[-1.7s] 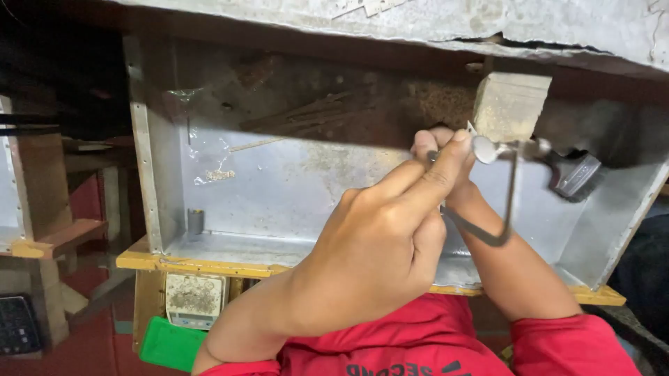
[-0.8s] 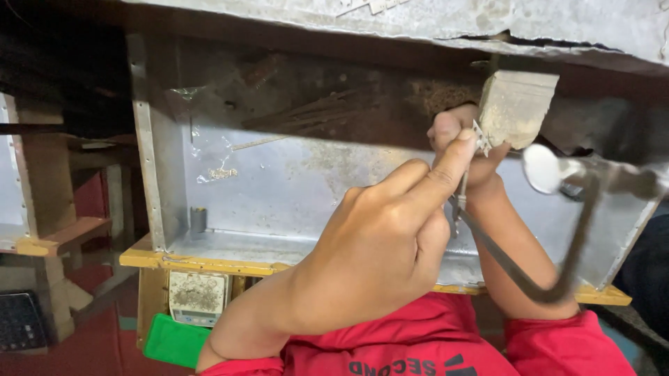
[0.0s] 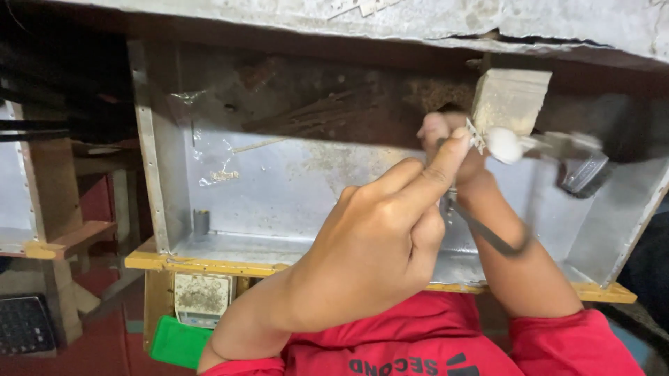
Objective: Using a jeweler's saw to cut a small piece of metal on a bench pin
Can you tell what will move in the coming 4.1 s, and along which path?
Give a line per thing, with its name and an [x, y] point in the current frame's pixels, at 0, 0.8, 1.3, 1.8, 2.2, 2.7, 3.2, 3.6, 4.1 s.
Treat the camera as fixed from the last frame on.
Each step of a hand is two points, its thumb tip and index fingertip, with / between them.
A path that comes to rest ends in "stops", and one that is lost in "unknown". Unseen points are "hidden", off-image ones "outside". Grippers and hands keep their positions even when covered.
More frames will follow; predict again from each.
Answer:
jeweler's saw: [526, 214] [515, 205] [514, 207] [576, 260] [563, 245] [510, 201] [535, 225] [579, 268] [515, 210]
right hand: [429, 116]/[423, 140] [426, 124]/[419, 147] [426, 126]/[421, 145] [499, 138]/[429, 128] [479, 124]/[432, 134] [426, 133]/[432, 156] [431, 123]/[422, 141] [431, 121]/[426, 139] [423, 124]/[418, 150]

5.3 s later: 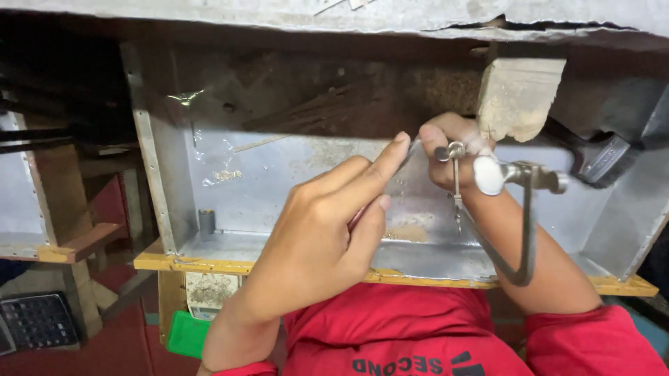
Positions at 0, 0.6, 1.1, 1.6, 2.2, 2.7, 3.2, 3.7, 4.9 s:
jeweler's saw: [525, 240] [500, 209] [502, 214] [514, 211] [550, 224] [612, 288] [555, 230] [531, 215] [579, 275]
red-handled pliers: [389, 180] [403, 212] [407, 214] [421, 215] hidden hidden [429, 222] [431, 222] [435, 222]
small pierced metal piece: [476, 143] [466, 137] [469, 138] [481, 133] [495, 143] [497, 141] [493, 140] [495, 137] [501, 144]
left hand: [379, 198]/[407, 136] [399, 225]/[455, 150] [402, 223]/[460, 141] [430, 206]/[466, 136] [441, 209]/[485, 141] [441, 206]/[483, 139] [442, 208]/[484, 137] stops
right hand: [427, 132]/[435, 136] [417, 143]/[448, 162] [428, 133]/[438, 150] [428, 129]/[450, 169] [434, 132]/[435, 151] [441, 118]/[435, 146] [434, 118]/[429, 149] [424, 136]/[425, 156] [449, 121]/[440, 145]

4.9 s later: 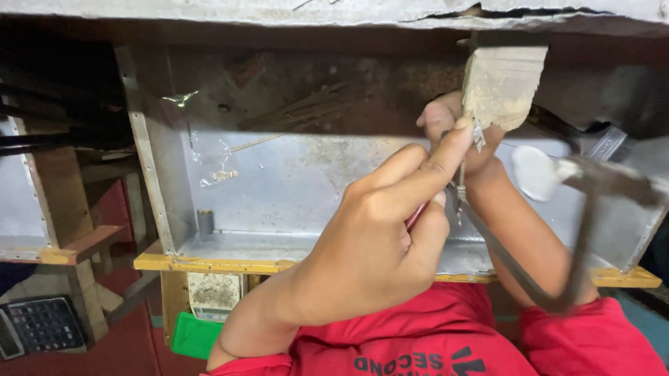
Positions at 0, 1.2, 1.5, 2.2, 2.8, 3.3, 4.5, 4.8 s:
jeweler's saw: [573, 266] [515, 211] [515, 213] [505, 190] [662, 242] outside [587, 244] [564, 245]
red-handled pliers: [417, 214] [415, 207] [415, 209] [412, 206] [414, 241] [420, 255] hidden hidden
small pierced metal piece: [478, 134] [479, 125] [480, 126] [481, 128] [491, 181] [503, 180] [468, 124] [467, 121]
left hand: [429, 198]/[466, 129] [425, 195]/[472, 129] [424, 198]/[474, 128] [417, 201]/[475, 133] [420, 234]/[487, 179] [422, 244]/[492, 184] [430, 211]/[459, 123] [429, 211]/[456, 122]
right hand: [439, 116]/[432, 141] [417, 114]/[418, 133] [418, 113]/[419, 133] [421, 123]/[438, 142] [505, 161]/[502, 174] [521, 157]/[514, 172] [452, 139]/[447, 139] [441, 92]/[454, 123]

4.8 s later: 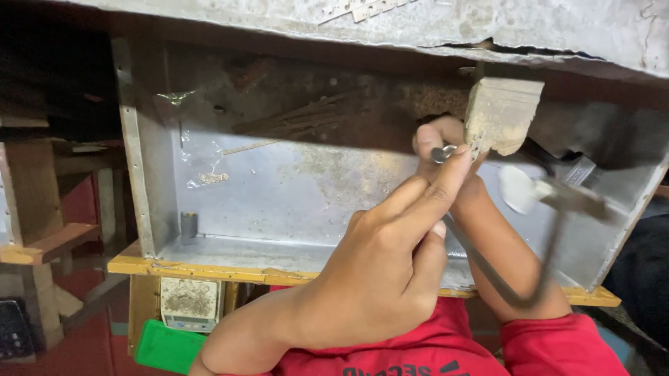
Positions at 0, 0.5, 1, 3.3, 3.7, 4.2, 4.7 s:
jeweler's saw: [544, 266] [536, 262] [514, 245] [497, 223] [491, 220] [514, 263] [485, 217]
left hand: [433, 230]/[464, 147] [429, 230]/[460, 151] [426, 232]/[461, 150] [417, 223]/[468, 148] [419, 222]/[470, 149] stops
right hand: [437, 114]/[446, 145] [424, 147]/[439, 147] [403, 132]/[412, 146] [412, 123]/[412, 151] [412, 127]/[423, 153] [419, 124]/[416, 139] [415, 129]/[411, 141]

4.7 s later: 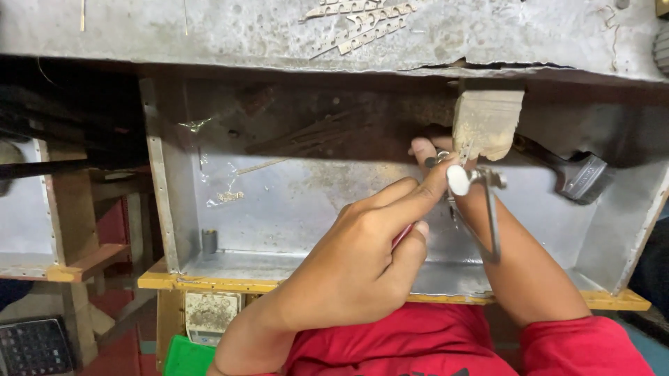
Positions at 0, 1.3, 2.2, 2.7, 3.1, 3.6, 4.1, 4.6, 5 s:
jeweler's saw: [491, 225] [520, 253] [508, 227] [544, 278] [534, 253] [498, 226] [526, 251] [491, 219] [510, 242]

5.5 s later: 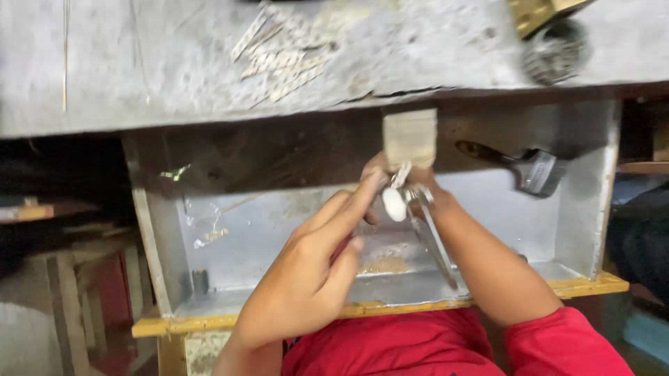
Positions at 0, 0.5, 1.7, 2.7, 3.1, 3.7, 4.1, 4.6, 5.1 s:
jeweler's saw: [432, 235] [615, 151] [567, 158] [666, 198] [649, 194] [650, 191] [545, 207] [456, 212] [428, 216]
red-handled pliers: [344, 244] [311, 197] [297, 189] [310, 207] [306, 213] [294, 307] [301, 294] [331, 251] [348, 252]
small pierced metal piece: [401, 173] [508, 121] [491, 121] [592, 154] [573, 158] [583, 157] [505, 166] [426, 178] [404, 171]
left hand: [352, 239]/[378, 173] [324, 196]/[326, 167] [324, 174]/[324, 186] [341, 206]/[333, 208] [344, 217]/[337, 222] [321, 311]/[318, 290] [314, 291]/[288, 249] [342, 255]/[336, 208] [357, 256]/[362, 195]
right hand: [389, 192]/[374, 182] [436, 160]/[420, 191] [424, 156]/[411, 189] [498, 172]/[471, 200] [488, 183]/[462, 211] [491, 190]/[476, 223] [445, 188]/[442, 217] [394, 180]/[391, 199] [371, 182]/[379, 191]

